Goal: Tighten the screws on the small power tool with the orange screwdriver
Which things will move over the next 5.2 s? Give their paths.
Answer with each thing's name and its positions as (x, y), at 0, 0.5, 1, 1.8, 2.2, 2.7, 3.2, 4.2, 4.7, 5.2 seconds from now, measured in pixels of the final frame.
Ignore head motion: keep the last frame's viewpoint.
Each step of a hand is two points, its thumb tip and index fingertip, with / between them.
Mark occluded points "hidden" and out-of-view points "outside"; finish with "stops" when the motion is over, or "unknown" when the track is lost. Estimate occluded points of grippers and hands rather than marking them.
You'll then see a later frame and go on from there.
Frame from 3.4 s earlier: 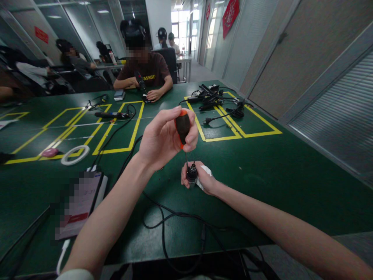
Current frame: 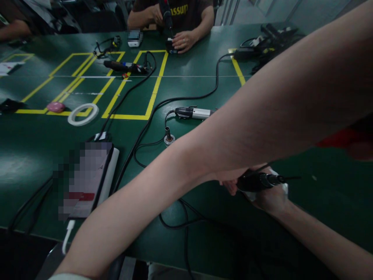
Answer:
small black power tool: (255, 182) (255, 181) (250, 180) (246, 177) (245, 179) stops
right hand: (248, 162)/(235, 187) (244, 158)/(233, 185) (243, 158)/(232, 183) (241, 155)/(231, 176) (238, 157)/(229, 178) (238, 156)/(226, 178) stops

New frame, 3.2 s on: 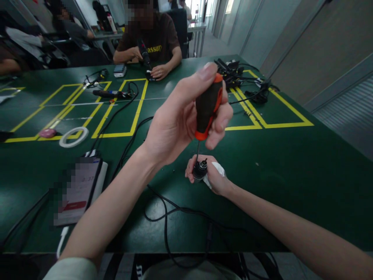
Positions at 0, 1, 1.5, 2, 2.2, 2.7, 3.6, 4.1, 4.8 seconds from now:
orange and black screwdriver: (206, 111) (205, 120) (206, 114) (205, 116) (205, 111) (206, 118) (204, 115) stops
left hand: (217, 55)/(230, 108) (229, 75)/(216, 110) (200, 35)/(223, 114) (218, 54)/(229, 108) (207, 32)/(234, 109) (228, 54)/(218, 109) (218, 10)/(221, 109) (197, 13)/(224, 116) (200, 11)/(222, 112)

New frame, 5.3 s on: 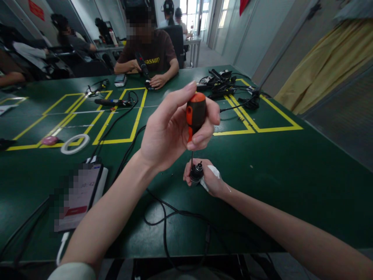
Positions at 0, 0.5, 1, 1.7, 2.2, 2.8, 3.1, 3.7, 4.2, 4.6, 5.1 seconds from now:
left hand: (194, 56)/(215, 127) (187, 48)/(209, 122) (193, 55)/(213, 117) (194, 54)/(208, 124) (202, 76)/(214, 116) (189, 54)/(207, 122) (200, 56)/(212, 125) (195, 63)/(211, 123) (192, 77)/(218, 123) (185, 68)/(203, 122) (197, 65)/(214, 125)
right hand: (194, 157)/(188, 176) (193, 157)/(188, 176) (192, 157)/(188, 175) (194, 156)/(188, 176) (194, 157)/(188, 176) (193, 156)/(188, 175) (193, 157)/(188, 176) (193, 156)/(187, 175) (197, 158)/(188, 174) (198, 160)/(190, 172) (199, 163)/(190, 170)

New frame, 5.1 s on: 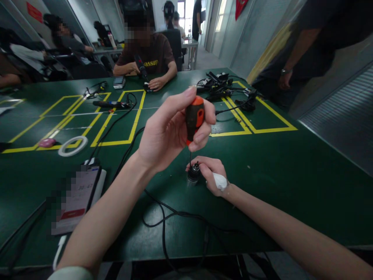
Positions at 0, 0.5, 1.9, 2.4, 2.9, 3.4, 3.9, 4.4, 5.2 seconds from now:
left hand: (194, 69)/(211, 125) (195, 69)/(210, 120) (198, 71)/(223, 112) (199, 75)/(203, 122) (183, 65)/(210, 115) (207, 77)/(207, 115) (193, 64)/(218, 122) (202, 64)/(211, 118) (209, 74)/(217, 118)
right hand: (197, 164)/(189, 170) (198, 163)/(189, 171) (198, 169)/(186, 171) (189, 177)/(181, 168) (185, 177)/(181, 169) (186, 178)/(182, 170) (201, 151)/(190, 166) (192, 154)/(184, 177) (193, 154)/(185, 178)

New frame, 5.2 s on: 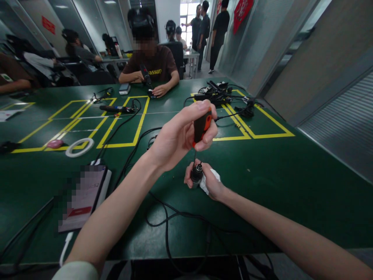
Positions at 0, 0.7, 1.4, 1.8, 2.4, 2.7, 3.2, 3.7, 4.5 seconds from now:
left hand: (212, 87)/(218, 122) (206, 78)/(214, 124) (198, 77)/(216, 124) (204, 81)/(213, 120) (208, 85)/(215, 126) (217, 99)/(210, 119) (199, 78)/(215, 123) (215, 95)/(211, 118) (215, 104)/(212, 119)

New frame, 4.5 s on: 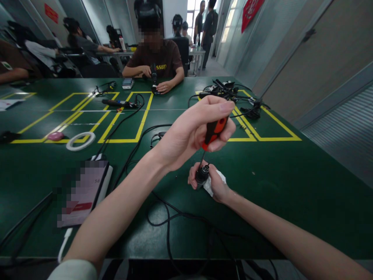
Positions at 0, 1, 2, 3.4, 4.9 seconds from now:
left hand: (235, 101)/(228, 117) (243, 99)/(230, 119) (250, 105)/(227, 125) (222, 67)/(213, 139) (232, 83)/(222, 129)

